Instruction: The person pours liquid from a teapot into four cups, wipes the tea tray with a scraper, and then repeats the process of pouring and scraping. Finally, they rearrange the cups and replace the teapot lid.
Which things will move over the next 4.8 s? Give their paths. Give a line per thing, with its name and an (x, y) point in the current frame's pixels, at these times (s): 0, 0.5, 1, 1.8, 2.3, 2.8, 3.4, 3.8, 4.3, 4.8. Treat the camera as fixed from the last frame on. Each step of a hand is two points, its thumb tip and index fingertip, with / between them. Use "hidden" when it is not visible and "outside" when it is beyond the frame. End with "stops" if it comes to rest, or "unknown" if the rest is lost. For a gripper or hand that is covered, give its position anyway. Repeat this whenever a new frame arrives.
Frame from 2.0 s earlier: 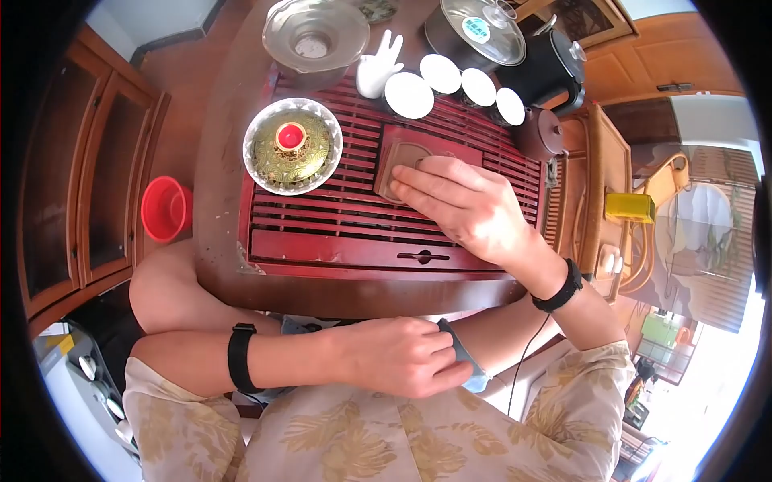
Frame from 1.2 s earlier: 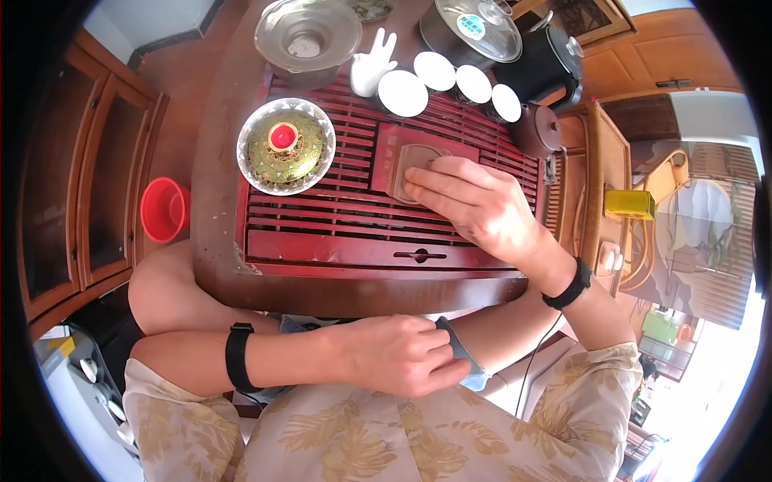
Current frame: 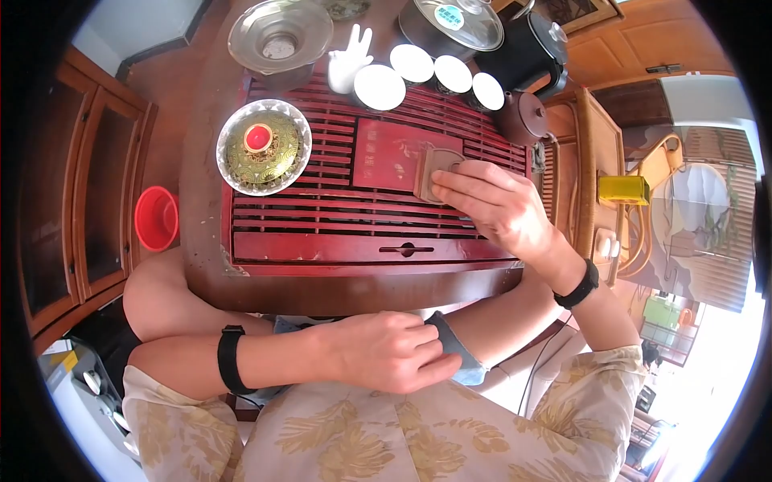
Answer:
brown teapot-shaped scraper: (439, 175) (454, 178) (464, 181) (482, 186) (484, 161) (484, 168) (524, 211) (485, 243) (486, 176) (478, 146)
right hand: (473, 208)/(443, 186) (487, 211)/(460, 189) (493, 212)/(470, 191) (507, 217)/(488, 196) (509, 186)/(490, 171) (510, 194)/(490, 177) (532, 227)/(536, 194) (482, 267)/(488, 207) (573, 188)/(568, 159) (610, 188)/(607, 174)

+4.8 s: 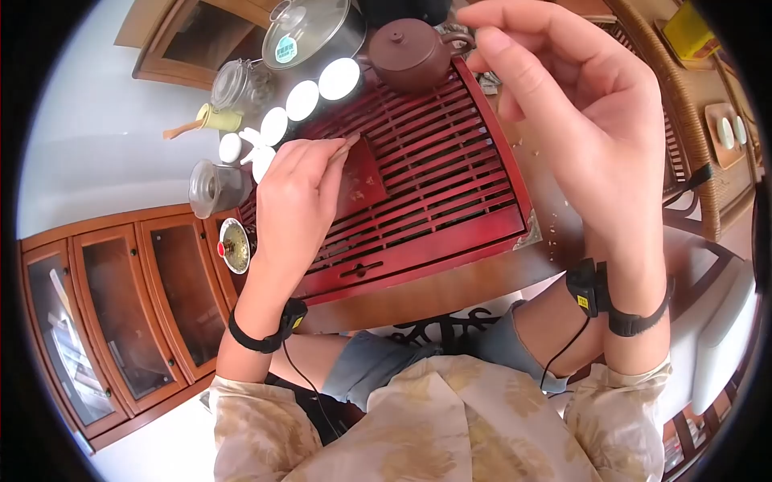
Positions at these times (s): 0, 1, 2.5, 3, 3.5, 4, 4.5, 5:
brown teapot-shaped scraper: (345, 146) (356, 153) (327, 163) (342, 210) (295, 186) (303, 182) (324, 232) (320, 168)
left hand: (339, 156)/(339, 143) (351, 172)/(353, 156) (316, 178)/(319, 160) (329, 227)/(334, 209) (288, 203)/(288, 187) (294, 197)/(295, 183) (313, 248)/(315, 232) (312, 186)/(313, 168)
right hand: (483, 41)/(465, 23) (454, 58)/(434, 37) (440, 70)/(425, 54) (436, 78)/(422, 61) (431, 82)/(422, 64) (425, 84)/(418, 64) (422, 90)/(417, 74) (424, 87)/(418, 67)

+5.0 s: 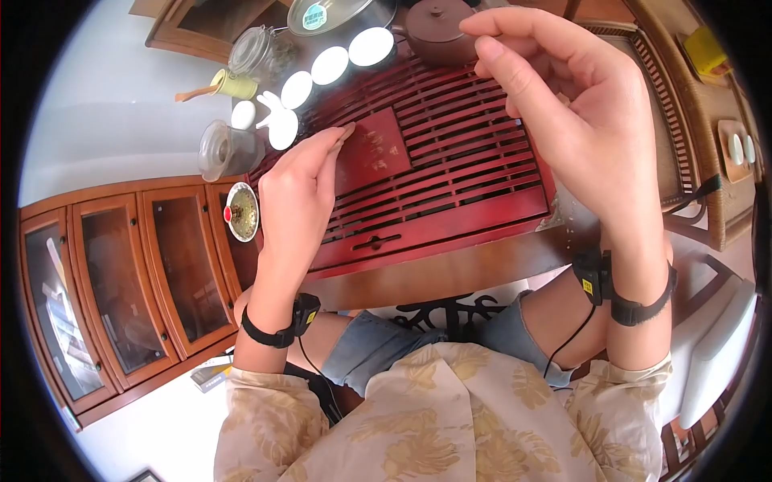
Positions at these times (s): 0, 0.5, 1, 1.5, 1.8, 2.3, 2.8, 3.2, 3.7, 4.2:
brown teapot-shaped scraper: (345, 133) (366, 190) (376, 112) (392, 125) (405, 165) (405, 189) (369, 146) (377, 149) (375, 151) (358, 161)
left hand: (334, 151)/(337, 132) (352, 211)/(361, 190) (360, 128)/(368, 108) (375, 143)/(387, 124) (385, 190)/(401, 163) (384, 209)/(399, 185) (369, 132)/(366, 141) (379, 131)/(377, 144) (378, 139)/(372, 155) (361, 147)/(355, 162)

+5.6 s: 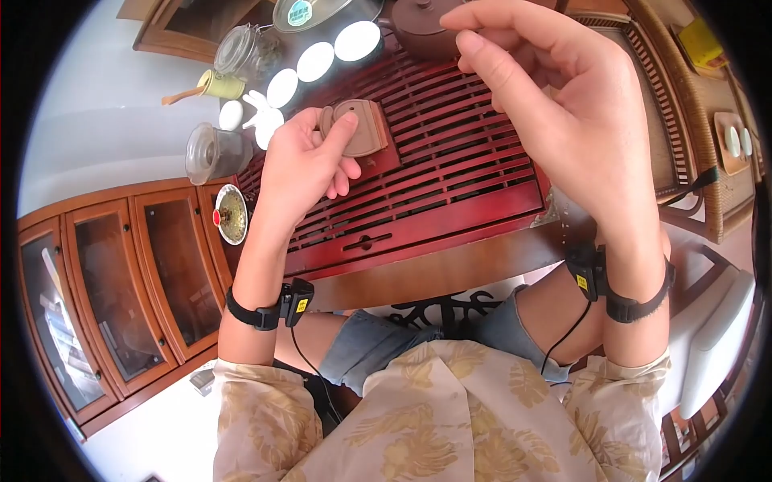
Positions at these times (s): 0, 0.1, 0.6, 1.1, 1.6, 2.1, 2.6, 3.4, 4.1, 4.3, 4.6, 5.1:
brown teapot-shaped scraper: (355, 128) (347, 131) (310, 155) (336, 126) (350, 183) (343, 130) (390, 155) (311, 147) (325, 206) (271, 219) (305, 244) (327, 283)
left hand: (357, 114)/(352, 126) (351, 117)/(345, 131) (313, 138)/(306, 153) (325, 138)/(324, 119) (339, 198)/(341, 180) (331, 147)/(332, 127) (372, 177)/(384, 152) (299, 165)/(298, 146) (315, 224)/(316, 205) (256, 216)/(263, 201) (278, 253)/(308, 241) (318, 293)/(334, 266)
right hand: (468, 44)/(458, 30) (469, 42)/(459, 29) (471, 39)/(464, 25) (462, 40)/(453, 25) (459, 42)/(455, 25) (460, 50)/(445, 33) (467, 55)/(458, 38) (463, 53)/(446, 31) (463, 53)/(447, 28) (463, 56)/(449, 31) (395, 136)/(392, 116) (316, 264)/(328, 259)

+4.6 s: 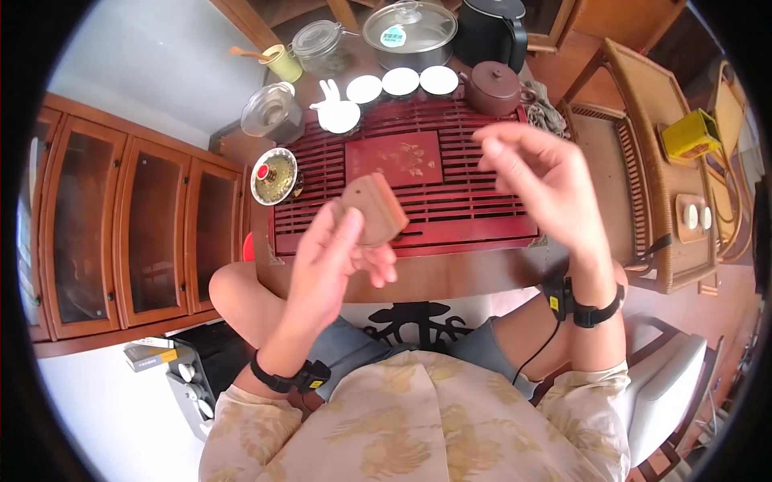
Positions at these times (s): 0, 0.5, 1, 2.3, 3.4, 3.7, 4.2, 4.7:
brown teapot-shaped scraper: (370, 211) (390, 244) (334, 202) (365, 175) (369, 165) (350, 171) (419, 166) (353, 159)
left hand: (348, 209)/(368, 212) (378, 251)/(388, 237) (314, 210)/(335, 198) (394, 309)/(413, 297) (390, 316)/(404, 301) (391, 317)/(399, 304) (390, 315)/(413, 301) (391, 316)/(401, 303)
right hand: (487, 149)/(477, 139) (400, 219)/(399, 223) (410, 231)/(410, 228) (388, 178)/(358, 161) (397, 174)/(364, 154) (373, 183)/(344, 165) (447, 176)/(411, 158) (378, 167)/(346, 151)

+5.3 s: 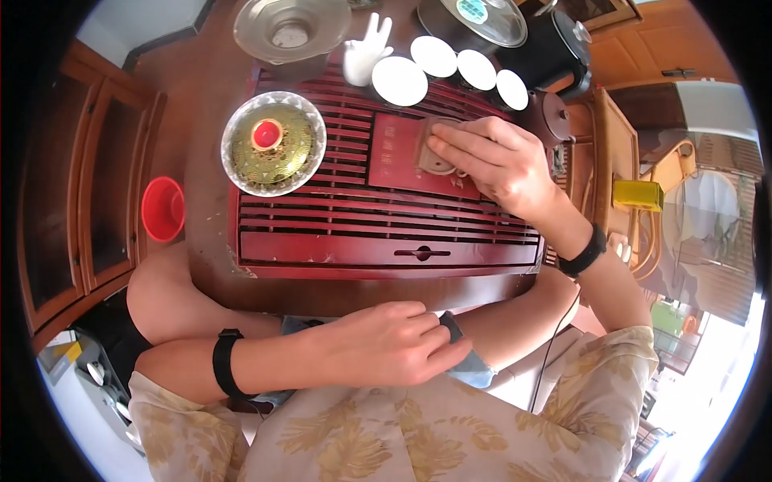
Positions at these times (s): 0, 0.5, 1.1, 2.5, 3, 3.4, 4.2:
brown teapot-shaped scraper: (439, 148) (537, 175) (488, 287) (480, 204) (479, 157) (457, 198) (527, 196)
left hand: (423, 349)/(453, 337) (432, 342)/(458, 332) (483, 310)/(470, 282) (455, 229)/(472, 205) (464, 162)/(484, 145) (428, 221)/(461, 189) (515, 185)/(534, 185)
right hand: (467, 168)/(443, 136) (540, 192)/(541, 162) (505, 302)/(517, 283) (656, 209)/(652, 182) (654, 206)/(651, 181) stops

